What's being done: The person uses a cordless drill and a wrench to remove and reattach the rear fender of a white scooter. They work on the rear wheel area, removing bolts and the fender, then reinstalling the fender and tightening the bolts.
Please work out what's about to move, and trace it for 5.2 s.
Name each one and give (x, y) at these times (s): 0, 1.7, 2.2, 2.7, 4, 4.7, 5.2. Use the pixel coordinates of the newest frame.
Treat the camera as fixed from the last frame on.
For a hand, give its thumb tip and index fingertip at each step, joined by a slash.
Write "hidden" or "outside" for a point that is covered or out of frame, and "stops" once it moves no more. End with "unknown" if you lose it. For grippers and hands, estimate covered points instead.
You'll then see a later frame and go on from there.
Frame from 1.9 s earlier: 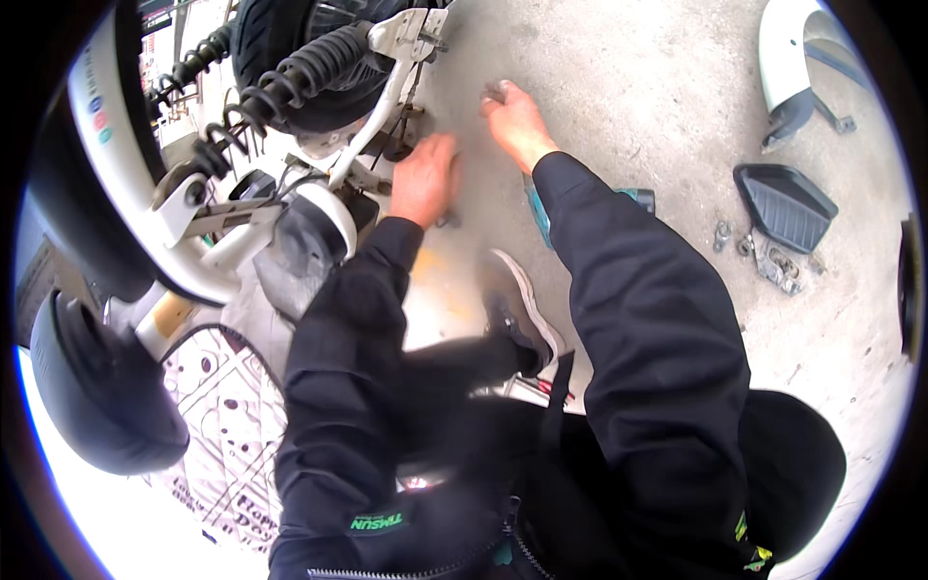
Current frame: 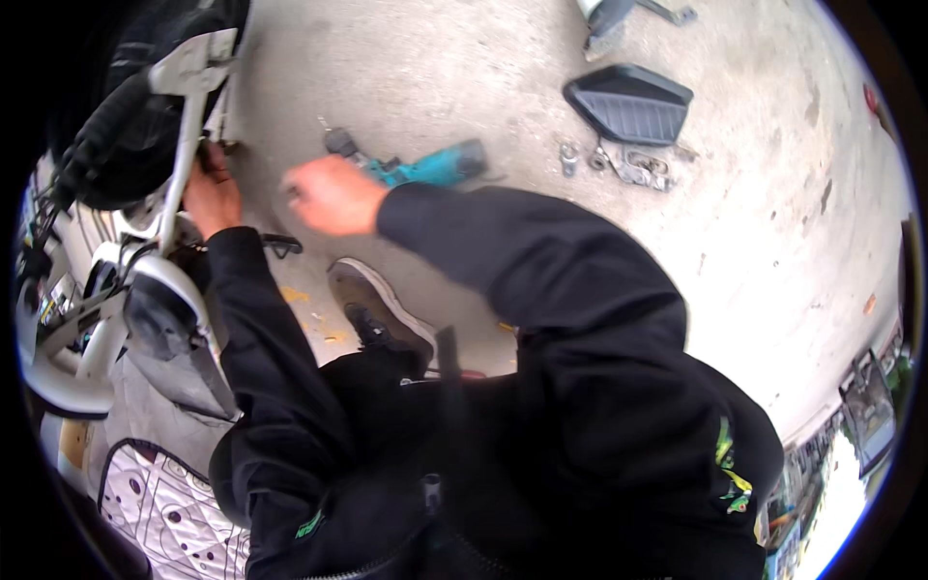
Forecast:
small metal axle adjuster: (568, 158) hidden (563, 175) (253, 57) (214, 64) (207, 56) hidden
left hand: (197, 150)/(199, 139) (210, 124)/(212, 113) (225, 125)/(223, 111) (231, 127)/(224, 116) stops
right hand: (303, 193)/(303, 188) (566, 163)/(563, 151) (566, 155)/(577, 143) (324, 19)/(311, 13) (257, 42)/(255, 44) (232, 48)/(252, 30) outside

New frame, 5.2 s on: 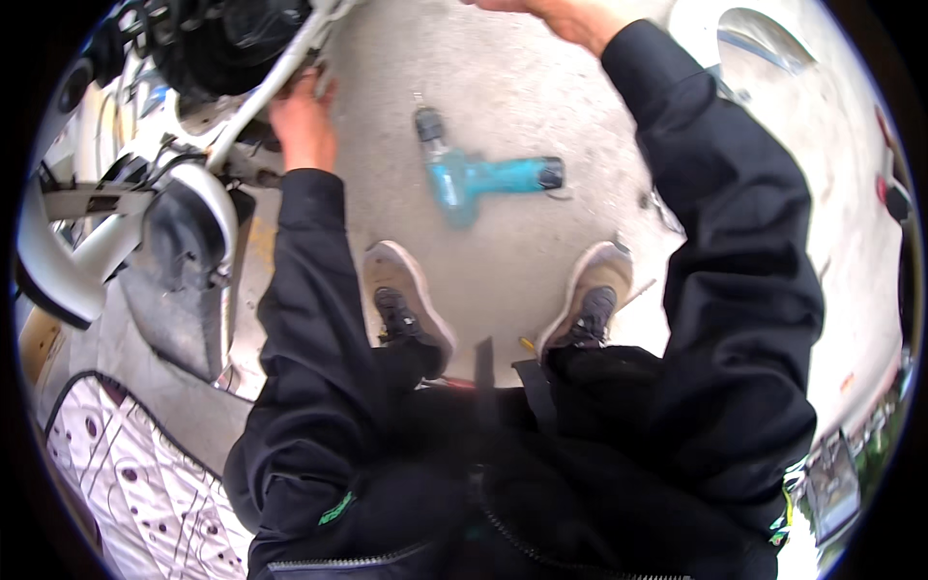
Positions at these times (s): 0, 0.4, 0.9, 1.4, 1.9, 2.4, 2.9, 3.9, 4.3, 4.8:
teal cordless drill: (467, 177) (467, 177) (467, 177) (467, 177) (467, 177) (467, 177) (448, 182) (628, 148) (733, 80) (438, 110)
small metal bolt: hidden hidden hidden hidden (644, 198) (466, 155) (308, 111) (459, 33) outside (329, 38)
left hand: (308, 74)/(296, 63) (311, 71)/(310, 60) (370, 61)/(361, 48) (516, 140)/(520, 124) (591, 189)/(592, 168) (449, 141)/(451, 138) (297, 114)/(311, 111) (443, 21)/(466, 26) outside (327, 42)/(337, 39)
right hand: outside (725, 228)/(723, 215) (666, 257)/(672, 252) (670, 208)/(680, 209) (654, 194)/(649, 202) (474, 154)/(470, 157) (483, 192)/(471, 155) (596, 175)/(574, 151) (665, 104)/(649, 82) (411, 109)/(407, 112)

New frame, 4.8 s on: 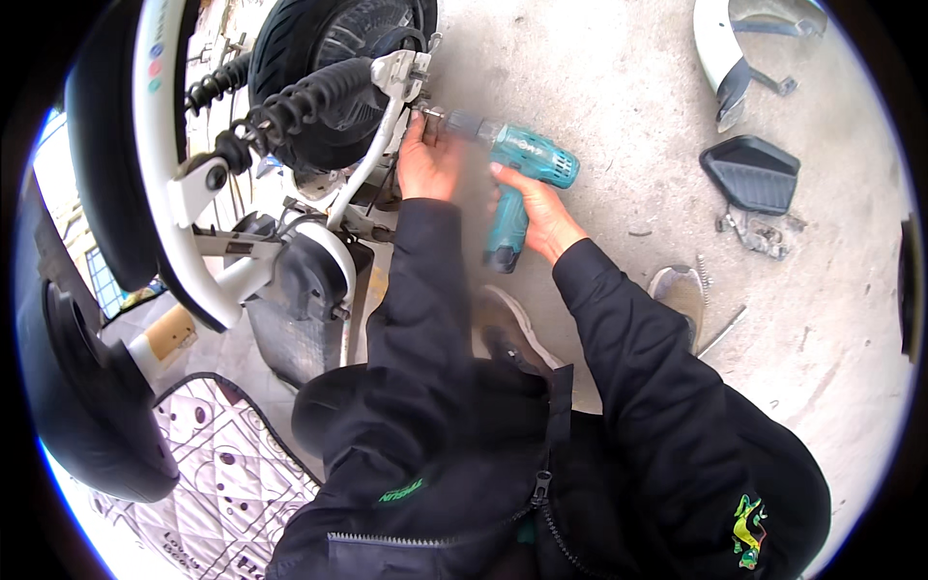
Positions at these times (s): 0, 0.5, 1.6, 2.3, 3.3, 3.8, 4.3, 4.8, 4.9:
teal cordless drill: (522, 162) (517, 150) (517, 139) (507, 142) (508, 143) (508, 143) (510, 141) (519, 129) (522, 129)
small metal bolt: (419, 106) (413, 99) (423, 92) (434, 87) hidden hidden hidden hidden hidden
left hand: (418, 109)/(426, 106) (406, 100)/(415, 98) (414, 98)/(426, 87) (430, 99)/(446, 89) (396, 145)/(379, 129) stops
right hand: (497, 164)/(497, 166) (484, 157)/(479, 165) (492, 151)/(495, 152) (493, 151)/(492, 156) (482, 151)/(490, 152) (484, 149)/(490, 152) (486, 148)/(491, 152) (492, 145)/(500, 140) (492, 148)/(498, 141)

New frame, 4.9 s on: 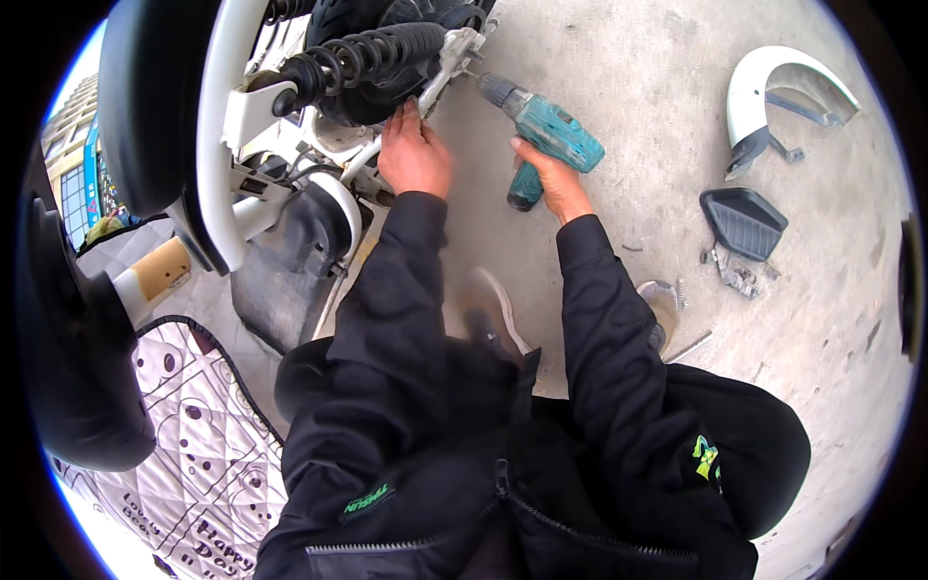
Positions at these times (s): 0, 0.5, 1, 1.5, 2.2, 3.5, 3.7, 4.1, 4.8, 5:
teal cordless drill: (548, 133) (594, 138) (592, 163) (602, 165) stops
left hand: (421, 126)/(410, 101) (451, 160)/(448, 135) (462, 116)/(447, 114) (434, 93)/(442, 83) (400, 100)/(409, 85) (388, 110)/(398, 102) (389, 113)/(410, 103) (391, 115)/(410, 114) (400, 129)/(408, 118) (412, 130)/(409, 119)
right hand: (514, 143)/(518, 137) (591, 158)/(606, 133) (600, 154)/(612, 126) (528, 257)/(527, 247) (747, 289)/(754, 277) (471, 131)/(470, 134) (445, 123)/(438, 122) (422, 122)/(418, 121) stops

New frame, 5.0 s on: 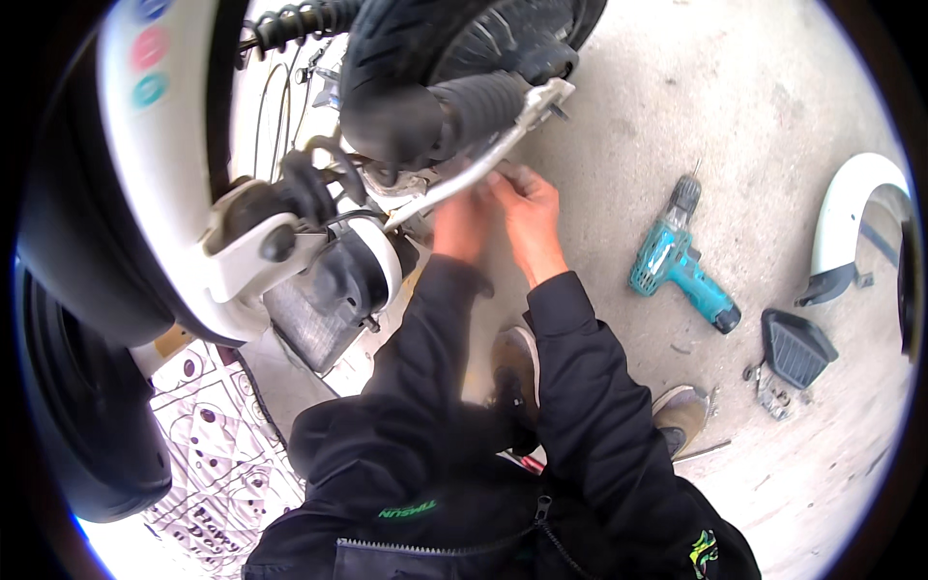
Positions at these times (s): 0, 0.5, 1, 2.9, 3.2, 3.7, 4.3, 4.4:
black plastic cover: (798, 348) (798, 348) (798, 348) hidden (793, 336) (790, 456) (777, 466) (777, 466)
left hand: (476, 172)/(476, 156) (479, 171)/(485, 162) (472, 153)/(493, 151) (504, 174)/(520, 177) (694, 316)/(715, 281) (686, 304)/(722, 276) (662, 302)/(694, 297) (659, 302)/(688, 298)
right hand: (492, 173)/(488, 166) (497, 169)/(498, 169) (502, 165)/(503, 168) (753, 366)/(766, 361) (817, 347)/(834, 320) (787, 475)/(791, 471) (802, 386)/(816, 372) (799, 383)/(810, 369)

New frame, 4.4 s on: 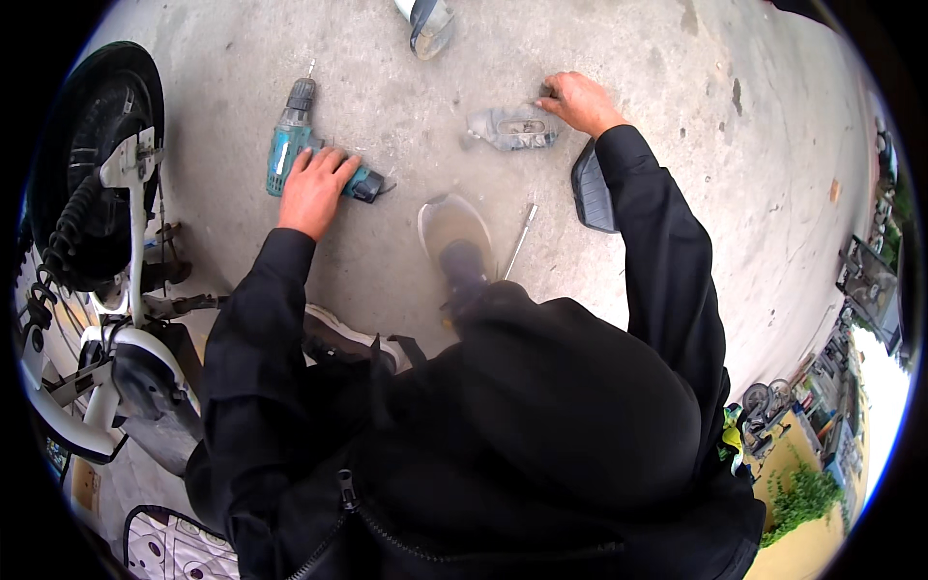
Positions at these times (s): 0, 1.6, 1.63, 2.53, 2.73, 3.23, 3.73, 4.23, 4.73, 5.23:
teal cordless drill: (299, 149) (298, 158) (298, 158) (304, 149) (309, 144) (256, 163) (223, 234) (221, 241) (221, 237) (220, 231)
grey slotted metal bracket: (515, 129) (547, 81) (543, 80) (547, 88) stops
left hand: (335, 179)/(352, 154) (507, 131)/(524, 119) (505, 128)/(520, 114) (195, 237)/(199, 232) (180, 235)/(185, 228) (155, 219)/(155, 213) (143, 227)/(146, 223) (139, 223)/(141, 214) stops
right hand: (547, 107)/(548, 89) (566, 112)/(565, 108) (562, 110)/(560, 106) (321, 179)/(328, 148) (329, 172)/(337, 138) (239, 202)/(240, 184) (204, 265)/(202, 263) (204, 271)/(203, 271) (202, 269)/(197, 266) (203, 266)/(200, 263)

